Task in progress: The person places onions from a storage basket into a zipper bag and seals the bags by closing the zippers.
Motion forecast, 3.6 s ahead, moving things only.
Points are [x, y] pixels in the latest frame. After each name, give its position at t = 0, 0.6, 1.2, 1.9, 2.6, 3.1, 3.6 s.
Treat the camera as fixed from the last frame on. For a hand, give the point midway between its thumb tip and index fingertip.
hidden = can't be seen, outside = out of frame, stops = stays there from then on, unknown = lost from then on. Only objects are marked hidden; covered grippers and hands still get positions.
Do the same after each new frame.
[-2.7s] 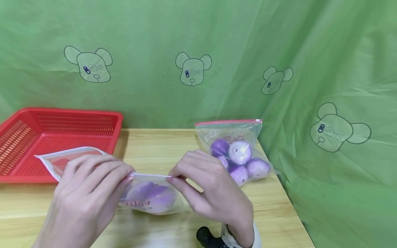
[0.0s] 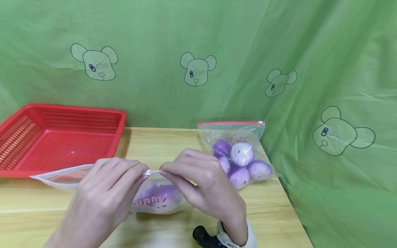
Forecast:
frosted white-zipper bag of onions: [139, 192] [134, 193] [135, 204] [143, 194] [157, 185] [165, 173] [165, 159]
left hand: [156, 173] [150, 172] [156, 185] [143, 176] [131, 164] [119, 158] [118, 137]
right hand: [172, 173] [178, 173] [179, 179] [200, 165] [213, 153] [222, 146] [215, 128]

